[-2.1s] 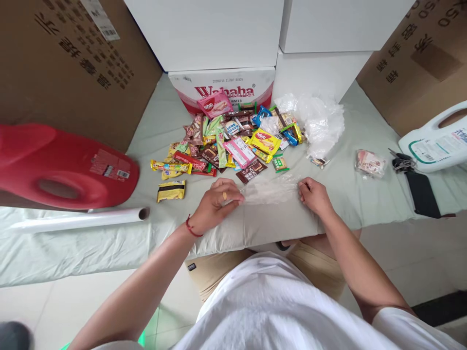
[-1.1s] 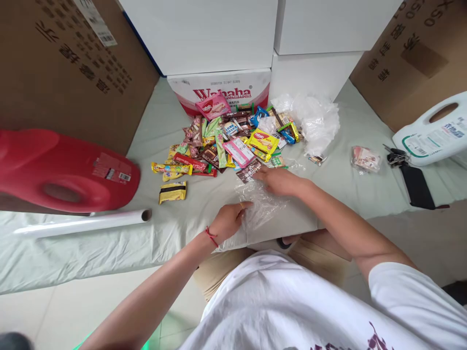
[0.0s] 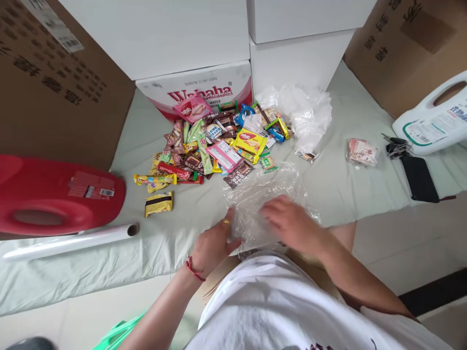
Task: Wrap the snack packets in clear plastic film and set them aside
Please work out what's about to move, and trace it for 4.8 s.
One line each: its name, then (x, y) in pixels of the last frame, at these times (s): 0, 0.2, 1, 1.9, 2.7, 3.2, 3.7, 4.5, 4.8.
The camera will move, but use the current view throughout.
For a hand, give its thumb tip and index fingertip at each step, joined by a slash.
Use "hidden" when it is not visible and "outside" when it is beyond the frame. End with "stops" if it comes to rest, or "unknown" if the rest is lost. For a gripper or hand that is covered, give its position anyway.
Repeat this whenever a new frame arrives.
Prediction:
clear plastic film sheet: (269, 202) (269, 203) (263, 207) (271, 209) (265, 213) (259, 214) (275, 210) (256, 215) (259, 216)
left hand: (237, 239)/(232, 211) (221, 225)/(220, 208) (221, 227)/(227, 217) (247, 206)/(249, 193) (237, 200)/(237, 186) (220, 200)/(221, 185) (249, 210)/(260, 203) (239, 205)/(234, 188) (240, 205)/(234, 188)
right hand: (273, 221)/(261, 213) (229, 248)/(223, 226) (265, 267)/(261, 259) (249, 251)/(242, 231) (260, 249)/(255, 247) (238, 251)/(236, 250) (235, 250)/(230, 250) (286, 201)/(282, 193) (305, 156)/(312, 143)

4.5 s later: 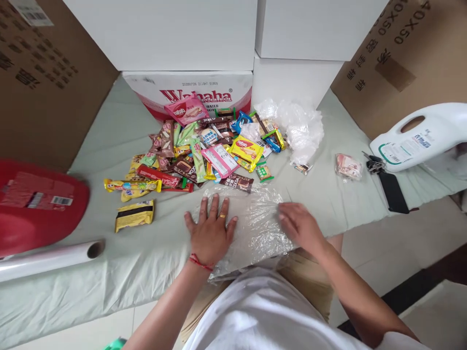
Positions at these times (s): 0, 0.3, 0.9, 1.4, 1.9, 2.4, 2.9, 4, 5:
clear plastic film sheet: (252, 228) (255, 229) (252, 229) (249, 229) (250, 229) (250, 229) (250, 228) (245, 232) (229, 224)
cracker packet with dark stripe: (301, 167) (301, 166) (272, 169) (266, 190) (243, 224) stops
green-edged cracker packet: (273, 137) (273, 137) (273, 137) (273, 137) (273, 137) (274, 139) (274, 142) (239, 223) (239, 223)
right hand: (283, 213)/(278, 204) (299, 169)/(305, 156) (265, 173)/(276, 172) (264, 199)/(260, 183) (262, 186)/(258, 174) (284, 149)/(281, 139) (283, 153)/(283, 143) (253, 251)/(245, 227) (250, 204)/(254, 207)

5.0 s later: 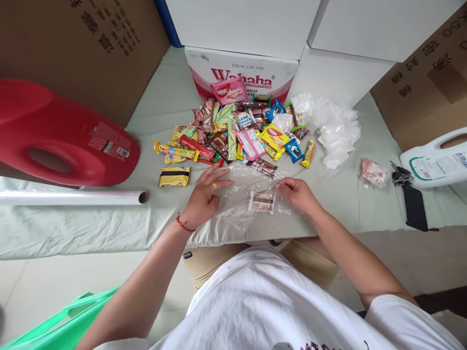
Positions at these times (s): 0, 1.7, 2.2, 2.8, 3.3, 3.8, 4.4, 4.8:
clear plastic film sheet: (252, 199) (248, 202) (249, 202) (270, 203) (273, 205) (258, 198) (266, 191) (282, 193)
cracker packet with dark stripe: (262, 202) (260, 204) (258, 202) (262, 200) (262, 200) (258, 198) (266, 191) (281, 193)
left hand: (219, 197)/(234, 185) (252, 207)/(265, 209) (232, 187)/(222, 182) (268, 213)/(272, 204) (266, 214)/(273, 202) (246, 216)/(259, 207) (264, 210)/(267, 188) (281, 193)/(278, 190)
right hand: (275, 186)/(276, 190) (270, 213)/(256, 201) (269, 218)/(251, 214) (290, 206)/(278, 204) (287, 203)/(291, 209) (252, 207)/(251, 198) (297, 215)/(291, 213) (306, 208)/(295, 203)

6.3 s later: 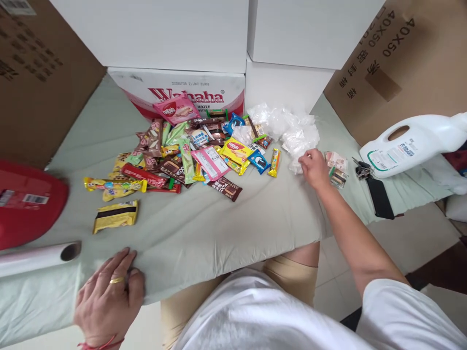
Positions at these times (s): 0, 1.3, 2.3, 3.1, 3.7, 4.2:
clear plastic film sheet: (298, 164) (245, 195) (251, 216) (247, 208) (234, 209) (234, 206)
left hand: (138, 272)/(135, 251) (233, 198)/(230, 198) (246, 209)/(243, 204) (229, 192)/(229, 196) (219, 190)/(223, 194) (224, 191)/(225, 194)

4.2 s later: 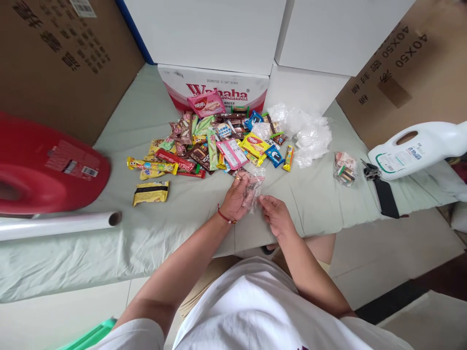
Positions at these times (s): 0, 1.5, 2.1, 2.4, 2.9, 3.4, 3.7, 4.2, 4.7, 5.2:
clear plastic film sheet: (253, 191) (262, 204) (251, 194) (266, 206) (271, 196) (245, 201) (266, 197) (272, 202) (267, 209) (255, 219)
left hand: (249, 175)/(246, 179) (214, 180)/(210, 188) (261, 210)/(251, 208) (255, 207)/(254, 213) (241, 201)/(242, 206) (215, 201)/(208, 189) (248, 192)/(247, 182) (260, 182)/(251, 190) (247, 193)/(251, 197) (217, 204)/(216, 216)
right hand: (260, 195)/(261, 204) (312, 213)/(309, 218) (256, 233)/(249, 233) (268, 209)/(273, 201) (254, 209)/(259, 213) (283, 208)/(283, 213) (282, 213)/(284, 221) (304, 224)/(304, 231) (277, 197)/(277, 193) (290, 202)/(292, 208)

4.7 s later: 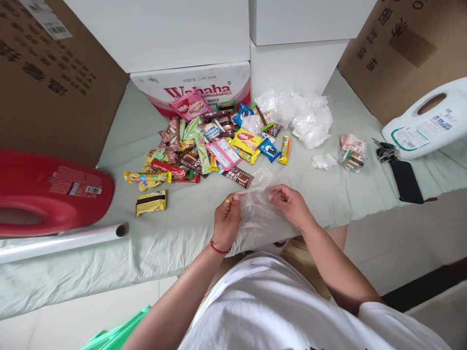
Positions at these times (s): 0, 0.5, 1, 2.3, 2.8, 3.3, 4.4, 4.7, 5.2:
clear plastic film sheet: (261, 209) (251, 219) (247, 220) (251, 215) (258, 218) (252, 220) (244, 214) (248, 216) (244, 217)
brown chocolate wafer packet: (239, 177) (239, 177) (239, 177) (239, 177) (239, 177) (232, 172) (235, 216) stops
left hand: (236, 195)/(244, 197) (211, 207)/(212, 219) (214, 215)/(212, 226) (216, 204)/(223, 190) (226, 194)/(225, 190) (222, 202)/(219, 186) (218, 200)/(218, 183) stops
right hand: (270, 195)/(272, 190) (287, 199)/(291, 204) (237, 209)/(228, 200) (255, 204)/(248, 195) (215, 273)/(207, 251) (231, 178)/(239, 169) (238, 225)/(233, 210) (217, 199)/(219, 191) (191, 171)/(195, 153)

